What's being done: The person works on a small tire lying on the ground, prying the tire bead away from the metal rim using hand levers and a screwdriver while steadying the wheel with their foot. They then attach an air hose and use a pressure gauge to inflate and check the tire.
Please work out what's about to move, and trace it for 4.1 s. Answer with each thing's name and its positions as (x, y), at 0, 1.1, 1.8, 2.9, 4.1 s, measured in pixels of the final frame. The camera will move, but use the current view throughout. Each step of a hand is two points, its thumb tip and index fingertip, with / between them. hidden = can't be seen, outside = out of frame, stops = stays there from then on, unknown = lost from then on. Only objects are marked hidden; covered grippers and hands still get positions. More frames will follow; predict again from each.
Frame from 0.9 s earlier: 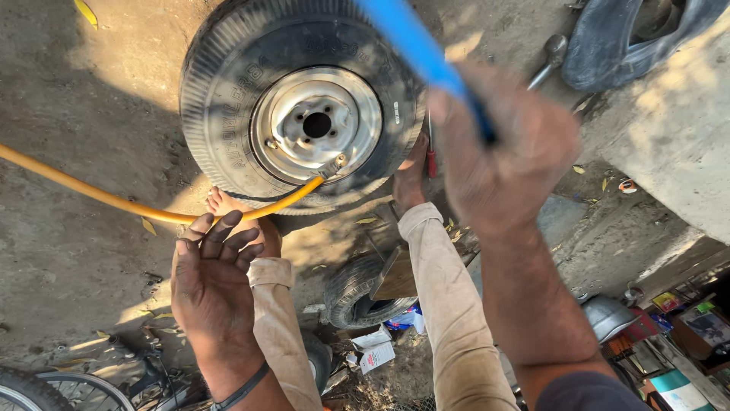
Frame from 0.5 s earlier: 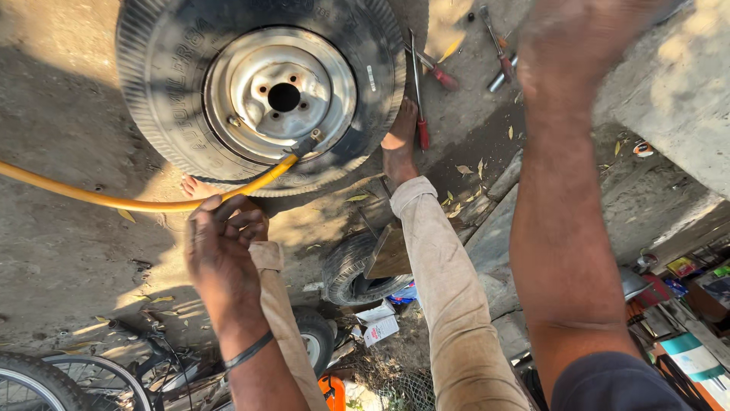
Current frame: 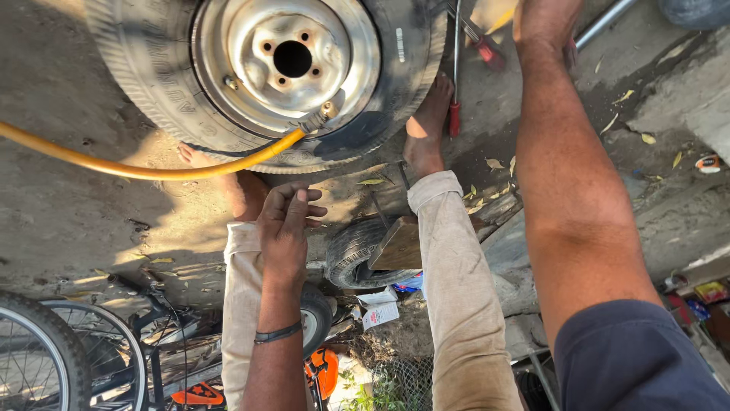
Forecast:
left hand: (303, 193)/(307, 187) (279, 191)/(287, 186) (260, 194)/(269, 188) (262, 192)/(271, 184) (179, 259)/(188, 250)
right hand: outside (248, 80)/(243, 72) (241, 70)/(264, 77) (239, 71)/(263, 90) (358, 144)/(406, 120)

